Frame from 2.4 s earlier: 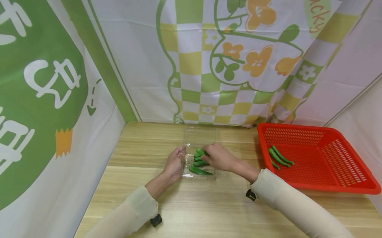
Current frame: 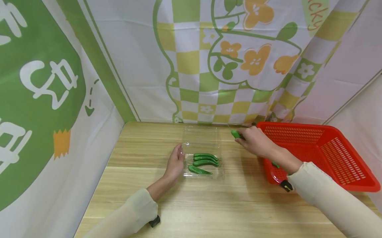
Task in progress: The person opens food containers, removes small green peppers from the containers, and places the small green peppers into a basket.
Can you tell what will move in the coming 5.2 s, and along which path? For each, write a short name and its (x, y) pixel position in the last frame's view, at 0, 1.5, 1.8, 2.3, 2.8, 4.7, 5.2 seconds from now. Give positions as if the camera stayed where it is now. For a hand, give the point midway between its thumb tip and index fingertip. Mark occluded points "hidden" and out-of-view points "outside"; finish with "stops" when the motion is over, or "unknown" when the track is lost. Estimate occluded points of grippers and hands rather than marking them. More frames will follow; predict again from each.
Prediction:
small green pepper: (238, 136) (266, 126) (271, 126) (277, 127) (279, 131) hidden (288, 152)
right hand: (232, 140) (258, 131) (263, 131) (269, 132) (273, 135) unknown

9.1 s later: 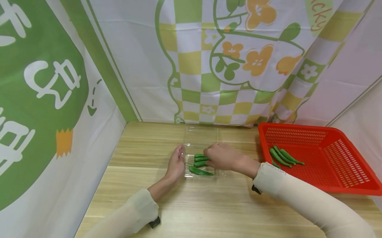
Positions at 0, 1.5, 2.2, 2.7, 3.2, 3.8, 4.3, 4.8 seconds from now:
small green pepper: (199, 171) (195, 170) (195, 171) (197, 170) (201, 165) (209, 158) (221, 151) (234, 142)
right hand: (204, 161) (192, 170) (192, 170) (194, 170) (199, 166) (201, 159) (209, 152) (224, 143)

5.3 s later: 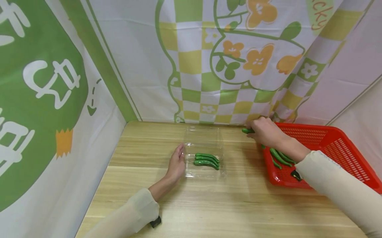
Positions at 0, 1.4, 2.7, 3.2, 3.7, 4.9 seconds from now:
small green pepper: (254, 133) (290, 131) (298, 141) (298, 145) (297, 149) (295, 152)
right hand: (243, 135) (275, 130) (284, 140) (285, 144) stops

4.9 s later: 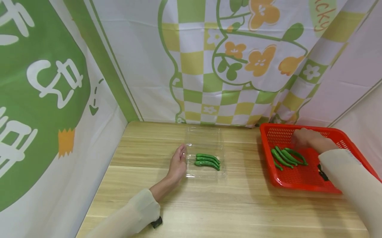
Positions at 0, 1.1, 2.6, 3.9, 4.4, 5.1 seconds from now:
right hand: (287, 147) (257, 128) (207, 154) (199, 164) stops

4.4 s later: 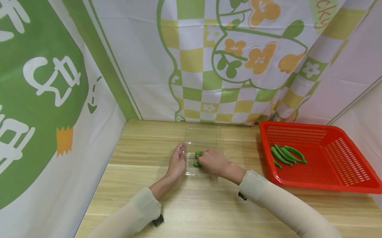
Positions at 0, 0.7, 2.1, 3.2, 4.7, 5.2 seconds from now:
small green pepper: (201, 164) (200, 162) (207, 153) (222, 140) (263, 127) (277, 126)
right hand: (194, 163) (196, 163) (206, 154) (219, 144) (262, 132) (272, 129)

